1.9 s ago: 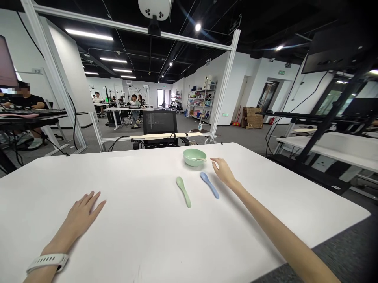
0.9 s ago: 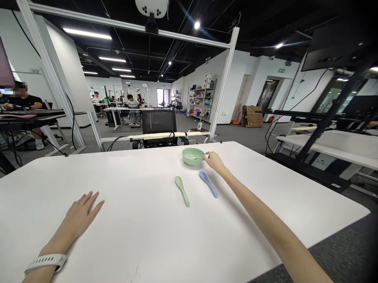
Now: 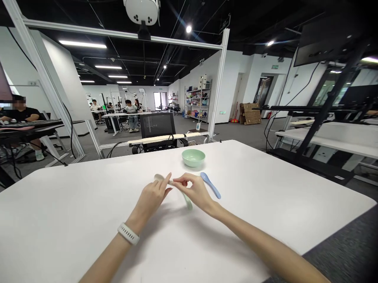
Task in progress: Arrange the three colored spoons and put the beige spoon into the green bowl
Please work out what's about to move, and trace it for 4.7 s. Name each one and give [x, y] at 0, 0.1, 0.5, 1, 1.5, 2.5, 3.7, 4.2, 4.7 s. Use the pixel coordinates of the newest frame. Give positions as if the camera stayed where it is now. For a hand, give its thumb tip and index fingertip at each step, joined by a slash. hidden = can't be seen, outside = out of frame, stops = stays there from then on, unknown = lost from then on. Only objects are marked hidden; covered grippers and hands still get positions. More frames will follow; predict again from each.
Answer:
beige spoon: [167, 181] [169, 183] [175, 190] [183, 193] stops
green spoon: [187, 200] [187, 200] [187, 191] [233, 170] [238, 175] [238, 175] [238, 174] [235, 175] [240, 176]
left hand: [167, 189]/[170, 175] [164, 186]/[170, 178] [167, 192]/[178, 181] [177, 199]/[186, 188] [193, 202]/[188, 190] [192, 202]/[187, 190] [191, 202]/[187, 190] [169, 186]/[165, 174] [105, 208]/[102, 199]
right hand: [172, 182]/[172, 184] [173, 182]/[174, 190] [189, 192]/[184, 187] [234, 173]/[231, 168] [240, 178]/[237, 175] [239, 177]/[237, 174] [239, 177]/[237, 174] [230, 173]/[225, 168] [213, 176]/[209, 174]

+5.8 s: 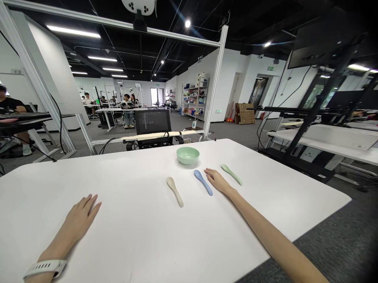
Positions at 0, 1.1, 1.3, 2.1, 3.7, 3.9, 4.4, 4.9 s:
beige spoon: [175, 192] [189, 160] [190, 154] [192, 158] [189, 157] [190, 158] [190, 157] [177, 169]
right hand: [207, 174]/[202, 171] [188, 165]/[185, 161] [193, 154]/[191, 156] [206, 163]/[203, 158] [190, 158]/[190, 156] [192, 153]/[190, 148] [188, 157]/[191, 155] [175, 167]/[179, 175]

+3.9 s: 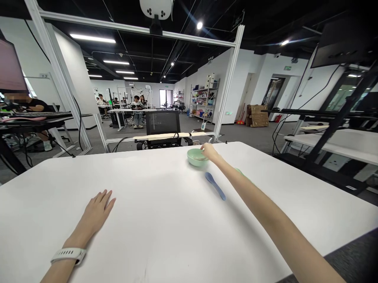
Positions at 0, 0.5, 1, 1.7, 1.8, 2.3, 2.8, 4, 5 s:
beige spoon: [200, 160] [200, 158] [187, 170] [178, 193] stops
green spoon: [240, 172] [240, 172] [240, 172] [240, 172] [240, 172] [240, 172] [240, 172] [217, 185] [217, 185]
blue spoon: [216, 186] [216, 186] [216, 186] [216, 186] [216, 186] hidden hidden [217, 183] [235, 174]
right hand: [203, 155]/[200, 150] [199, 158]/[201, 157] [186, 168]/[189, 176] [177, 193]/[179, 193] [177, 193]/[178, 193] [195, 179]/[201, 179] unknown

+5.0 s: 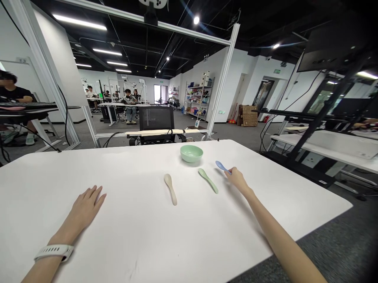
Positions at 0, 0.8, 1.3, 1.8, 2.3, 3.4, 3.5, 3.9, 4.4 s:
right hand: [225, 172]/[227, 173] [228, 173]/[230, 175] [229, 174]/[230, 174] [230, 174]/[230, 174] [228, 173]/[230, 175] [212, 173]/[207, 171] [212, 173]/[207, 171] [212, 173]/[207, 171] [207, 167]/[203, 166]

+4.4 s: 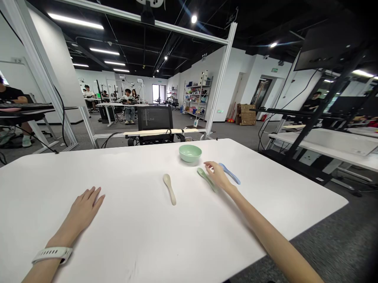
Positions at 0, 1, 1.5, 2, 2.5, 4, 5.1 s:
beige spoon: [170, 189] [193, 151] [190, 154] [194, 156] [194, 156] [197, 144] [184, 182]
green spoon: [207, 179] [207, 179] [207, 179] [207, 179] [207, 179] [207, 179] [178, 184]
left hand: [101, 199]/[100, 190] [100, 199]/[99, 190] [100, 199]/[101, 190] [100, 199]/[99, 190] [100, 200]/[99, 191] [101, 198]/[99, 190] [183, 204]/[177, 180]
right hand: [205, 167]/[202, 165] [194, 152]/[193, 155] [190, 153]/[191, 154] [205, 159]/[202, 158] [209, 173]/[205, 171] [200, 149]/[196, 145] [179, 187]/[179, 187]

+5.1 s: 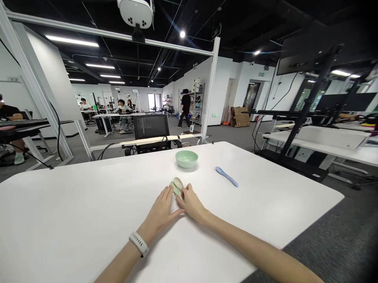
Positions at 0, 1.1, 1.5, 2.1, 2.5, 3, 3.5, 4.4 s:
beige spoon: [182, 189] [203, 184] stops
left hand: [182, 212]/[175, 187] [183, 211]/[178, 192] [182, 208]/[179, 191] [182, 206]/[179, 190] [182, 207]/[179, 189] [176, 201]/[172, 180] [100, 209]/[96, 199] [97, 212]/[96, 202]
right hand: [177, 195]/[177, 195] [205, 187]/[201, 182] [205, 186]/[201, 181] [204, 186]/[200, 184] [204, 186]/[200, 185] [201, 181]/[203, 183] [207, 176]/[202, 172] [207, 176]/[203, 174]

